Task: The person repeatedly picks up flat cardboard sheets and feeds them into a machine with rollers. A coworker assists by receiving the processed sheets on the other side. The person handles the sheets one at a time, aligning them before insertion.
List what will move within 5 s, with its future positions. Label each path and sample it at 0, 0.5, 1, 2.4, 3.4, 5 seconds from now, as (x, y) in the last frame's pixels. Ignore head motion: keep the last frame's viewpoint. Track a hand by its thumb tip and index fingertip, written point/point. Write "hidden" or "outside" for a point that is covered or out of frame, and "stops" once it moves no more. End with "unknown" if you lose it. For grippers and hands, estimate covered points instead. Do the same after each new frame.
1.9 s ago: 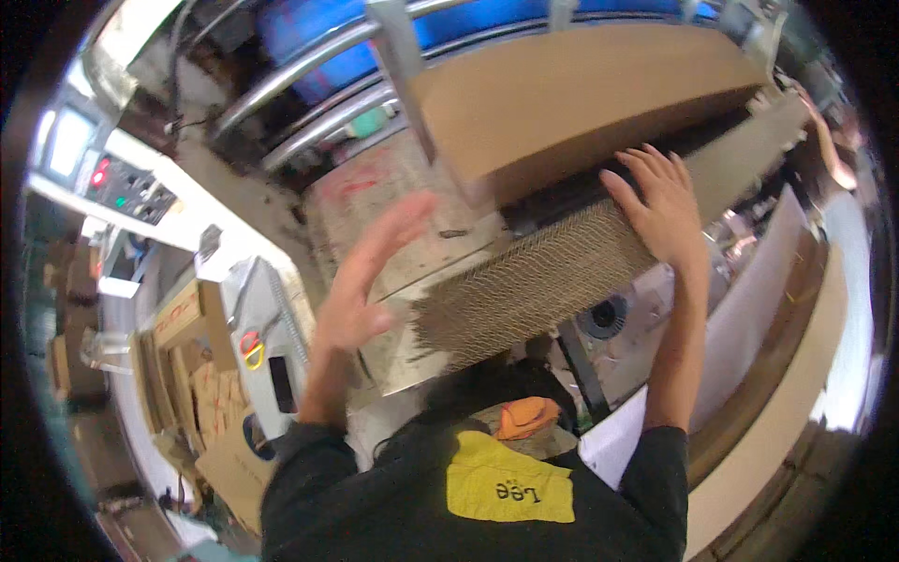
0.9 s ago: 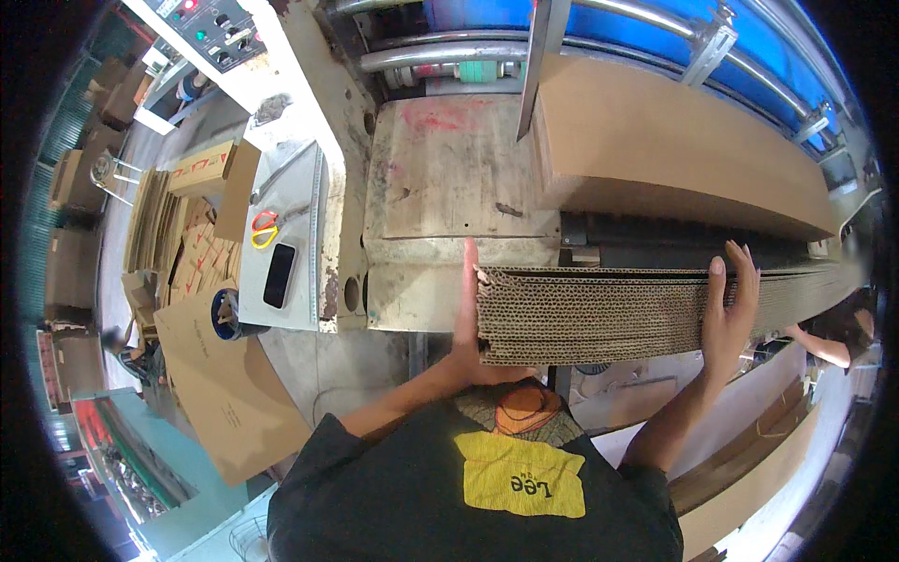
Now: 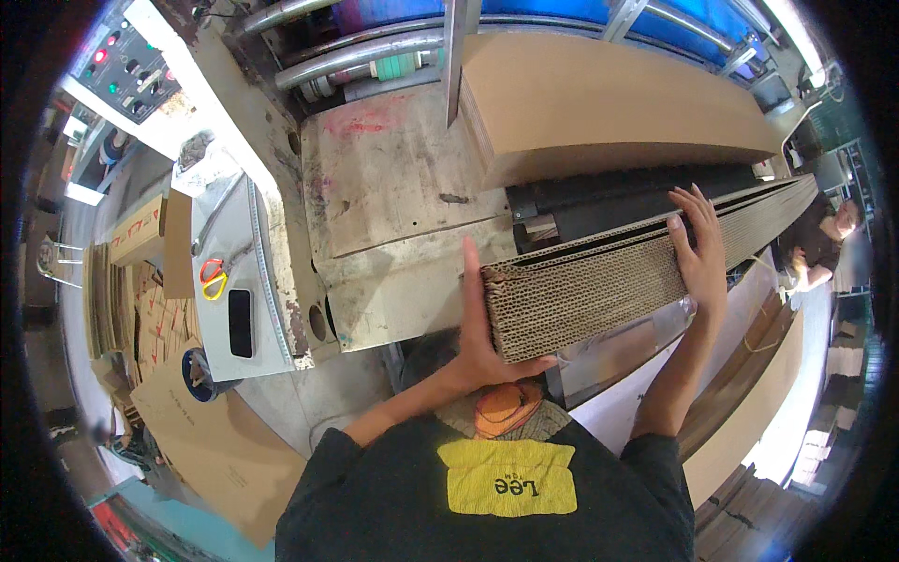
bundle of corrugated cardboard sheets: (660, 267) (666, 251) (662, 231) (701, 221) (679, 160) (616, 81)
left hand: (557, 351)/(465, 241) (552, 325)/(472, 232) (535, 316)/(477, 229) (491, 299)/(465, 251) (461, 182)/(473, 180) (412, 233)/(410, 231)
right hand: (672, 216)/(677, 194) (667, 210)/(672, 190) (507, 327)/(500, 227) (498, 325)/(488, 224) (640, 244)/(618, 237) (591, 143)/(616, 152)

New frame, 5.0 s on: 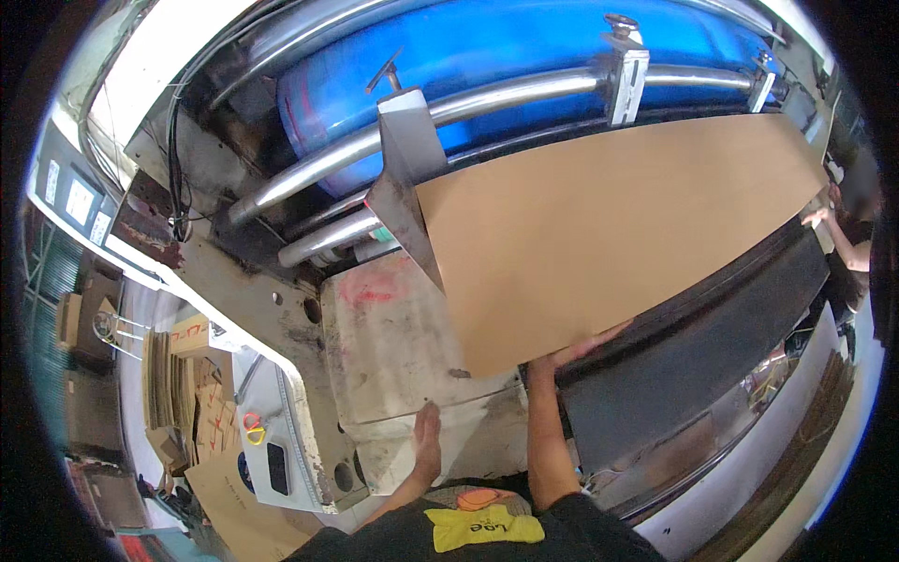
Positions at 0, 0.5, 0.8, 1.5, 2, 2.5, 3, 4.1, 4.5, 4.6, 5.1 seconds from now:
bundle of corrugated cardboard sheets: (618, 225) (607, 230) (605, 235) (662, 210) (664, 197) (661, 192) (654, 188) (703, 200) (712, 206) (709, 196) (707, 195)
left hand: (423, 408)/(426, 399) (415, 397)/(412, 378) (448, 340)/(419, 310) (476, 334)/(458, 296) (481, 332)/(466, 303) (517, 226)/(488, 200) (503, 204)/(465, 184) (507, 294)/(488, 246) (508, 327)/(497, 259) (503, 324)/(490, 257) (502, 321)/(491, 249)
right hand: (586, 327)/(625, 317) (578, 308)/(628, 306) (602, 317)/(642, 315) (592, 310)/(624, 305) (581, 308)/(623, 305) (600, 277)/(637, 276) (600, 286)/(640, 288) (536, 284)/(587, 289) (556, 305)/(589, 289) (595, 345)/(607, 322) outside

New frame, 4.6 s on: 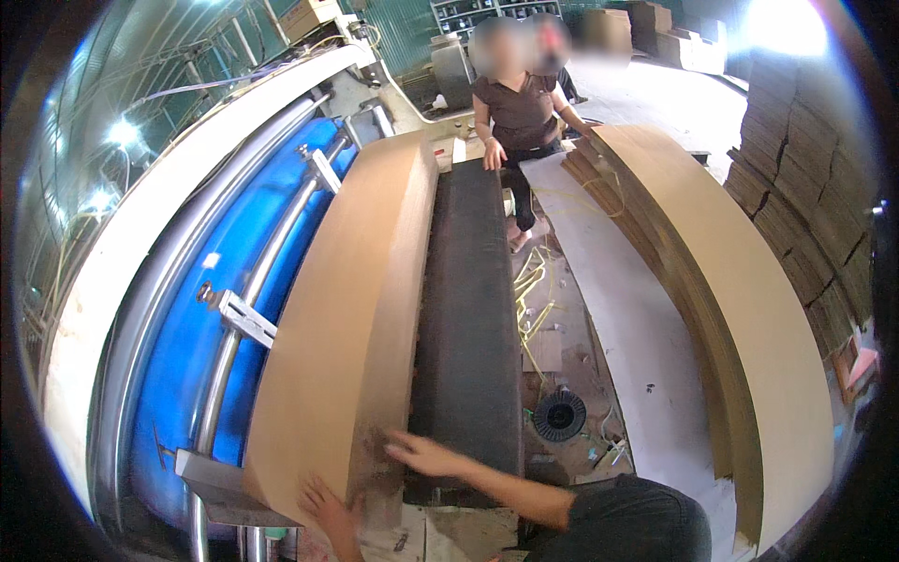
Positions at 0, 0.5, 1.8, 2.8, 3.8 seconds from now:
bundle of corrugated cardboard sheets: (344, 295) (348, 295) (350, 306) (343, 321) (369, 304)
left hand: (364, 500)/(311, 482) (361, 500)/(305, 478) (350, 485)/(302, 458) (361, 493)/(310, 466) (350, 474)/(302, 453)
right hand: (394, 450)/(392, 429) (658, 505)/(674, 485) (655, 508)/(674, 489) (661, 507)/(680, 487) outside/(723, 561)

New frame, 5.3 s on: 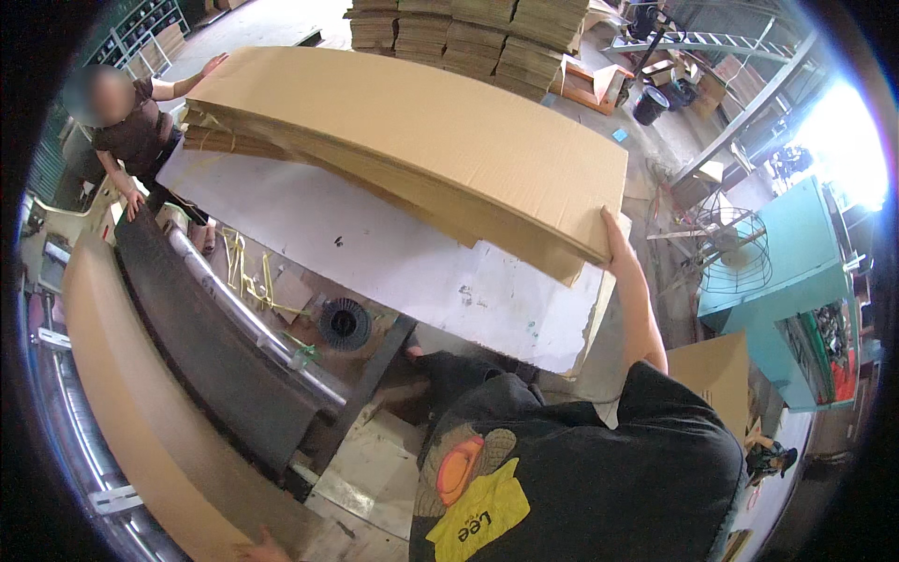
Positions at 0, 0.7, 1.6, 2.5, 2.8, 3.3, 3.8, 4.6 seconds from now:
bundle of corrugated cardboard sheets: (126, 407) (126, 417) (140, 446) stops
bundle of corrugated cardboard sheets: (421, 126) (383, 147) (305, 162) (283, 226) (291, 217) (282, 204) (289, 208) (280, 210)
single cardboard sheet: hidden hidden hidden (245, 332) (245, 332) (255, 277) (225, 350) (131, 505)
left hand: (265, 529)/(231, 543) (268, 530)/(237, 546) (443, 303)/(422, 295) (427, 292)/(372, 312) (343, 317)/(270, 323) (412, 289)/(359, 295) (334, 406)/(328, 400) unknown
right hand: (606, 209)/(586, 216) (575, 267)/(557, 268) (564, 269)/(538, 267) (519, 237)/(494, 251) (469, 267)/(451, 272) (451, 262)/(428, 269) (475, 251)/(457, 266) (476, 248)/(461, 263)

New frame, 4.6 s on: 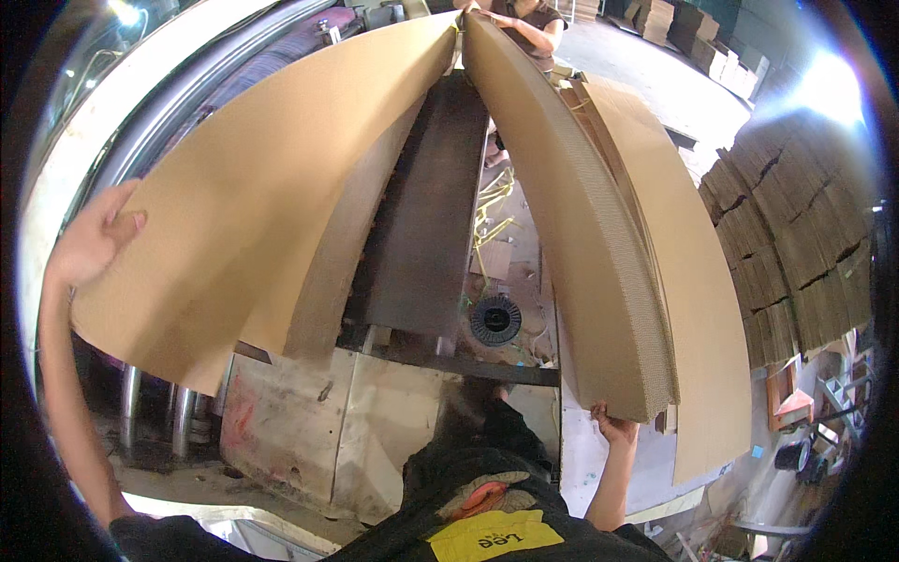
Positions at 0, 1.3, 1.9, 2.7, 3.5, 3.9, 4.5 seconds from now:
bundle of corrugated cardboard sheets: (583, 225) (592, 216) (599, 213) (600, 209) (601, 209) (596, 202) (594, 201)
single cardboard sheet: (274, 176) (240, 176) (213, 193) (211, 188) (177, 158) (160, 142) (311, 188)
left hand: (136, 219)/(137, 189) (42, 302)/(46, 291) (45, 287)/(53, 276) (47, 288)/(56, 279) unknown
right hand: (630, 399)/(612, 394) (638, 391)/(614, 389) (638, 387)/(614, 387) (640, 386)/(615, 388) stops

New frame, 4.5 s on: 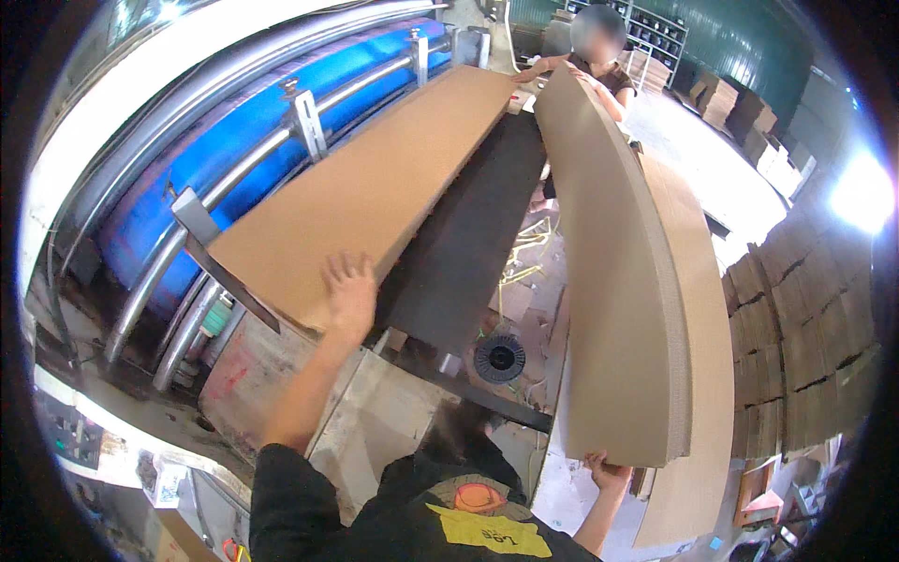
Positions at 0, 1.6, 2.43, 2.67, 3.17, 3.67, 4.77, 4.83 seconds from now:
bundle of corrugated cardboard sheets: (625, 267) (542, 253) (457, 239) (466, 226) (449, 228) (464, 229) (375, 192) (372, 189)
left hand: (363, 282)/(363, 252) (490, 455)/(445, 408) (431, 380)/(347, 368) (444, 373)/(360, 364) (440, 356)/(372, 348) (415, 381)/(355, 370) (241, 283)/(246, 282) (240, 263)/(250, 259)
right hand: (629, 447)/(603, 440) (484, 435)/(461, 424) (474, 308)/(495, 274) (398, 292)/(405, 248) (428, 258)/(429, 236) (461, 359)/(448, 366) (418, 257)/(388, 265) (413, 246)/(388, 256)

